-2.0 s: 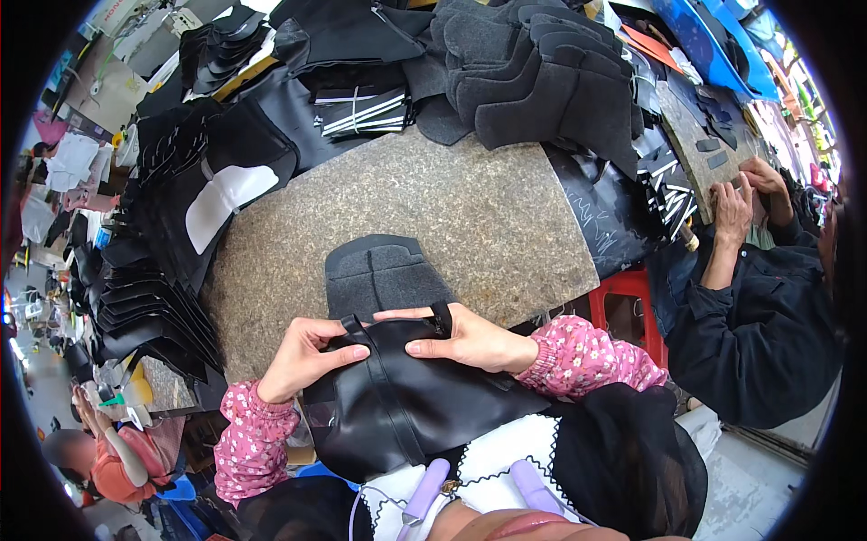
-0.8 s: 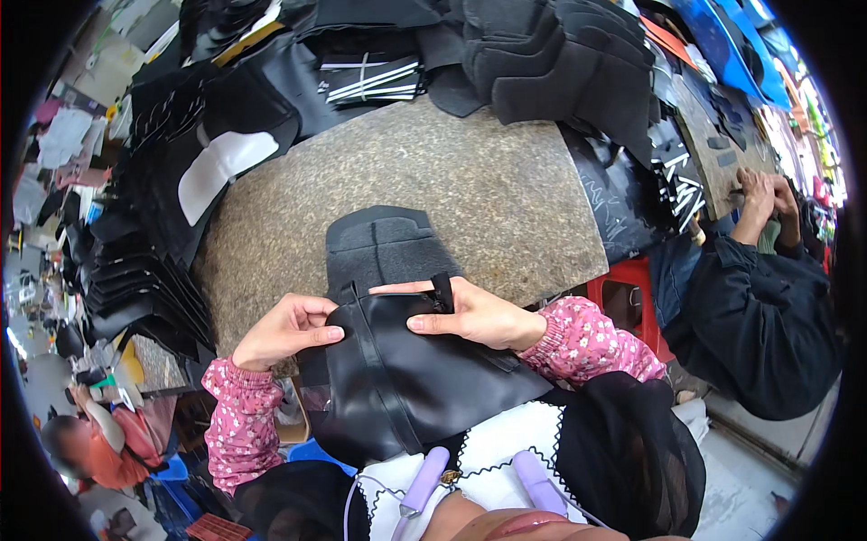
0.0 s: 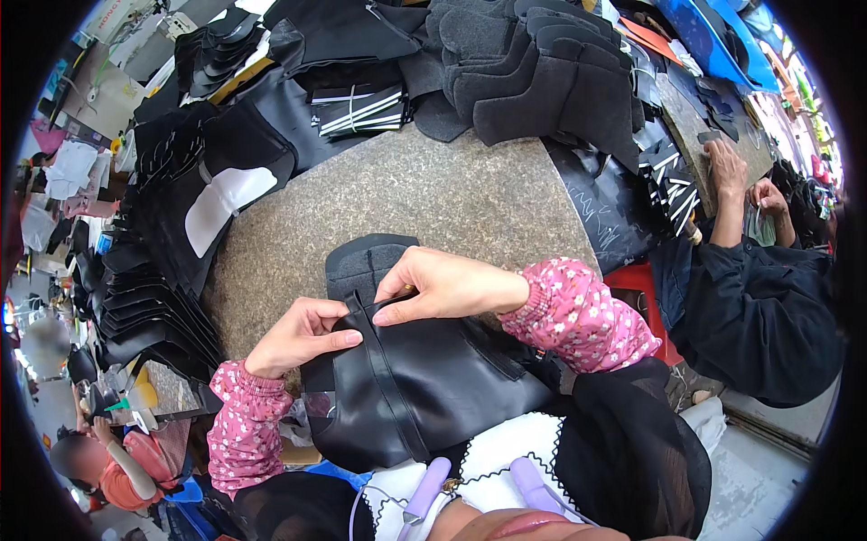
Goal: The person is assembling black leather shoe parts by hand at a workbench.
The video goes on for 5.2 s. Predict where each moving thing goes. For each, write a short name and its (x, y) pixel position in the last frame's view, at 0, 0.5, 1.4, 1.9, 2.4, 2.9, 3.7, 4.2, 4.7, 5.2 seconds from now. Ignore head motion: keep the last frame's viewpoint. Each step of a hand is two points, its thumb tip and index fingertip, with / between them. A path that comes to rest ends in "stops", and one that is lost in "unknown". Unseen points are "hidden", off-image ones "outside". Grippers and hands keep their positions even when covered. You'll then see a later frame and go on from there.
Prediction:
black leather boot upper: (406, 383) (406, 385) (372, 335) (378, 316) (379, 311) (380, 310) (383, 307) (384, 309) (373, 321) (368, 338)
dark grey fabric boot lining: (363, 268) (367, 268) (351, 252) (361, 252) (365, 253) (364, 252) hidden hidden hidden (402, 280)
left hand: (360, 340)/(364, 333) (356, 346)/(365, 340) (338, 291)/(343, 279) (354, 288)/(344, 257) (358, 286)/(347, 265) (355, 281)/(342, 264) (353, 280)/(350, 268) (351, 291)/(365, 253) (371, 283)/(374, 256) (357, 316)/(365, 302)
right hand: (380, 323)/(382, 315) (377, 320)/(379, 310) (377, 270)/(374, 258) (391, 260)/(393, 248) (387, 253)/(393, 245) (387, 249)/(398, 242) (385, 248)/(400, 242) (387, 247)/(396, 239) (389, 269)/(389, 257) (405, 308)/(403, 296)

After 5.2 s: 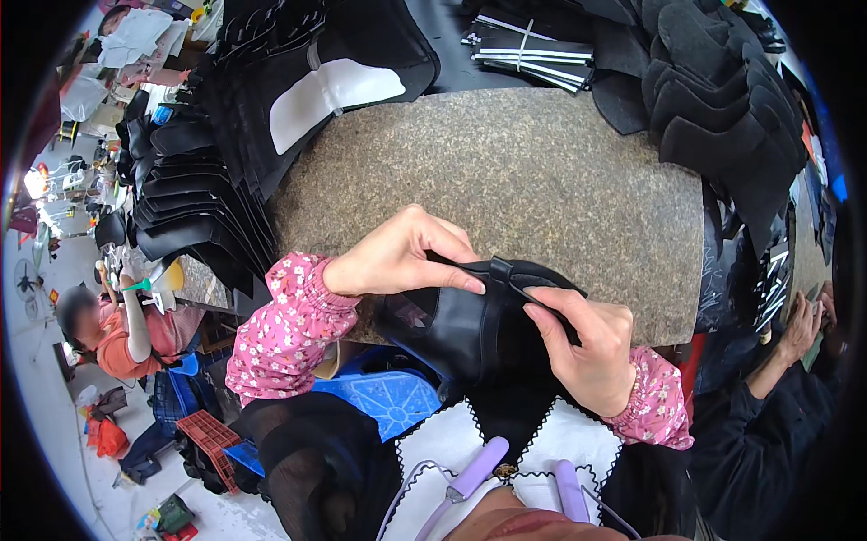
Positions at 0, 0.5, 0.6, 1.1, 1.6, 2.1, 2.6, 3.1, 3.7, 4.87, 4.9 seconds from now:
black leather boot upper: (477, 325) (469, 348) (469, 347) (474, 356) (473, 366) (489, 370) (491, 374) (499, 351) (485, 363) (498, 420) (500, 419)
dark grey fabric boot lining: (535, 272) (516, 289) (512, 292) (510, 294) (514, 311) (513, 317) (526, 326) hidden hidden hidden hidden
left hand: (472, 294)/(484, 279) (479, 321)/(485, 299) (477, 318)/(483, 297) (463, 327)/(474, 309) (470, 341)/(484, 317) (492, 339)/(503, 320) (500, 340)/(514, 326) (493, 322)/(506, 274) (515, 350)/(520, 307) (476, 408)/(486, 394) (478, 410)/(487, 395)
right hand: (531, 307)/(535, 295) (521, 322)/(523, 305) (530, 338)/(531, 309) (545, 333)/(534, 294) (538, 330)/(522, 311) (532, 332)/(526, 311) (538, 341)/(539, 323) (569, 343)/(571, 331) (559, 340)/(576, 332) (532, 398)/(551, 383) (531, 399)/(549, 384)

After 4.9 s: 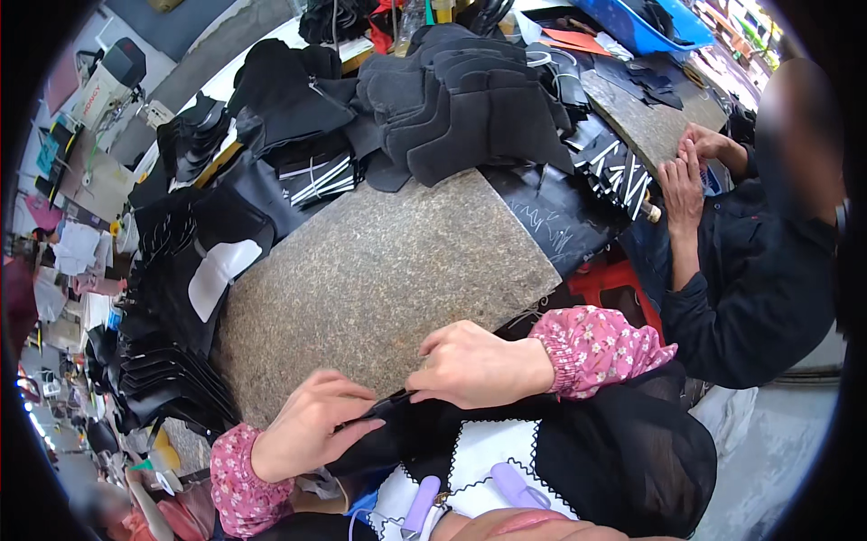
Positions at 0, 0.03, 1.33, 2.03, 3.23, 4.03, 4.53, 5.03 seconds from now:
black leather boot upper: (402, 427) (404, 427) (404, 423) (394, 425) (417, 396) (436, 362) (431, 364) (415, 375)
dark grey fabric boot lining: hidden hidden hidden hidden (382, 325) (371, 336) (369, 338) (389, 333)
left hand: (376, 424)/(378, 410) (380, 426)/(382, 413) (361, 450)/(363, 424) (365, 418)/(367, 396) (391, 395)/(389, 360) (441, 404)/(416, 355) (440, 394)/(402, 349) (363, 326)/(344, 313)
right hand: (419, 399)/(429, 382) (419, 400)/(428, 383) (438, 255)/(382, 322) (418, 393)/(411, 371) (431, 388)/(407, 357) (384, 309)/(376, 284) (403, 319)/(396, 295) (403, 307)/(413, 282)

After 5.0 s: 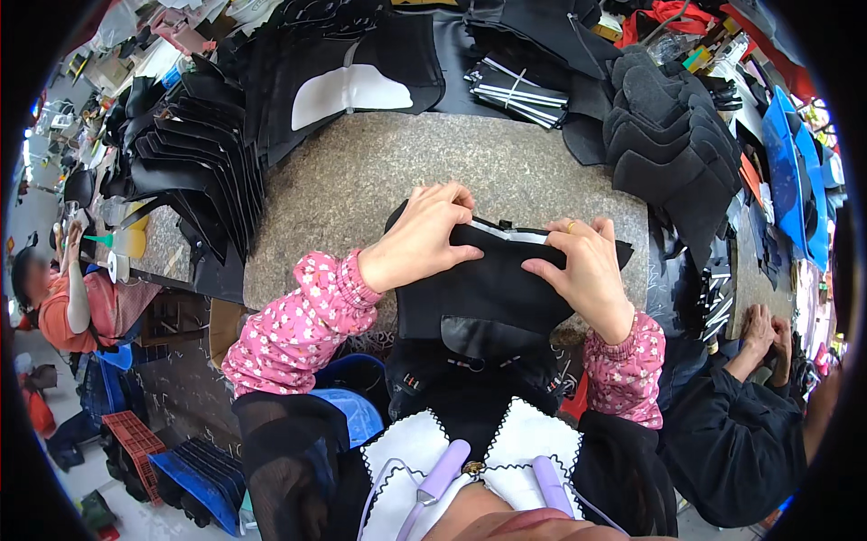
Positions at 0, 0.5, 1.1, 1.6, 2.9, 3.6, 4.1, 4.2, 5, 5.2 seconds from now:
black leather boot upper: (490, 335) (491, 343) (495, 345) (493, 345) (490, 346) (486, 347) (491, 348) (491, 349) (493, 359) (494, 358)
dark grey fabric boot lining: (494, 280) (495, 287) (499, 290) (496, 288) (494, 288) (497, 291) (503, 287) (498, 291) (476, 286) (468, 286)
left hand: (474, 256)/(464, 229) (467, 260)/(448, 241) (466, 260)/(452, 244) (461, 265)/(456, 248) (454, 262)/(458, 236) (454, 294)/(497, 267) (471, 319)/(508, 278) (466, 319)/(503, 276) (469, 344)/(509, 288) (470, 345)/(515, 292)
right hand: (528, 268)/(549, 253) (529, 271)/(557, 258) (531, 271)/(557, 256) (527, 268)/(551, 254) (526, 271)/(544, 255) (525, 268)/(545, 256) (526, 272)/(548, 255) (519, 276)/(542, 264) (555, 279)/(567, 278) (552, 280)/(562, 278)

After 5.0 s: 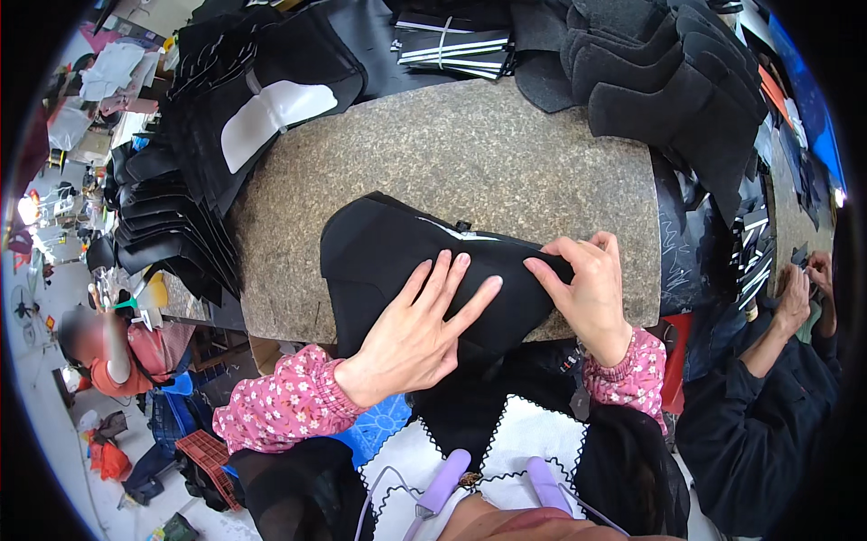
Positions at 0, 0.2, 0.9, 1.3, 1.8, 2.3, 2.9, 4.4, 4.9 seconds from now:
black leather boot upper: (467, 362) (470, 361) (408, 357) (412, 355) (416, 352) (419, 355) (421, 354) hidden (476, 347)
dark grey fabric boot lining: (440, 284) (432, 285) (430, 286) (434, 282) (436, 282) (437, 283) (437, 284) (499, 298) (513, 289)
left hand: (447, 345)/(479, 280) (450, 344)/(489, 282) (489, 333)/(497, 282) (498, 324)/(506, 279) (506, 317)/(533, 261) (509, 319)/(556, 267) (506, 313)/(551, 264) (478, 346)/(494, 296) (411, 234)/(397, 183)
right hand: (535, 260)/(551, 256) (532, 260)/(545, 257) (538, 276)/(548, 271) (578, 278)/(591, 267) (584, 277)/(595, 268) (587, 277)/(597, 269) (565, 288)/(578, 288) (526, 273)/(552, 270) (519, 258)/(541, 251)

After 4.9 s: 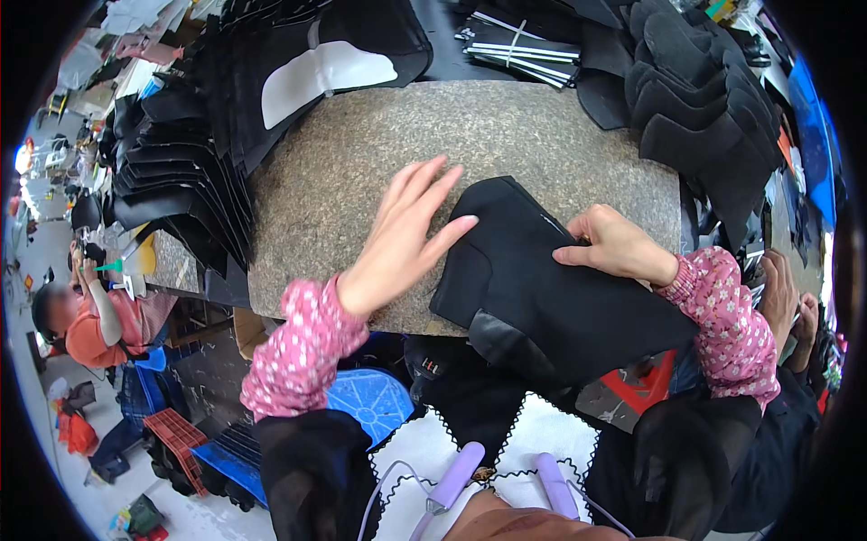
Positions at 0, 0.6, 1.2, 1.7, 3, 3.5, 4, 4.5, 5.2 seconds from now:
black leather boot upper: (508, 342) (510, 341) (514, 350) (513, 349) (517, 355) (488, 338) (489, 307) (552, 337) (434, 355)
dark grey fabric boot lining: (549, 288) (552, 286) (557, 294) (545, 285) (548, 287) (533, 285) (519, 248) (515, 257) (458, 277)
left hand: (463, 223)/(458, 169) (482, 245)/(489, 218) (498, 281)/(498, 265) (466, 211)/(460, 202) (487, 221)/(479, 211) (485, 236)/(483, 216) (454, 218)/(450, 202) (447, 219)/(442, 205) (407, 249)/(388, 245)
right hand: (560, 259)/(576, 254) (558, 256)/(571, 250) (555, 260)/(567, 249) (555, 259)/(566, 248) (502, 205)/(515, 230) (512, 252)/(539, 241) (473, 321)/(516, 226) (449, 369)/(439, 300) (456, 329)/(450, 266)

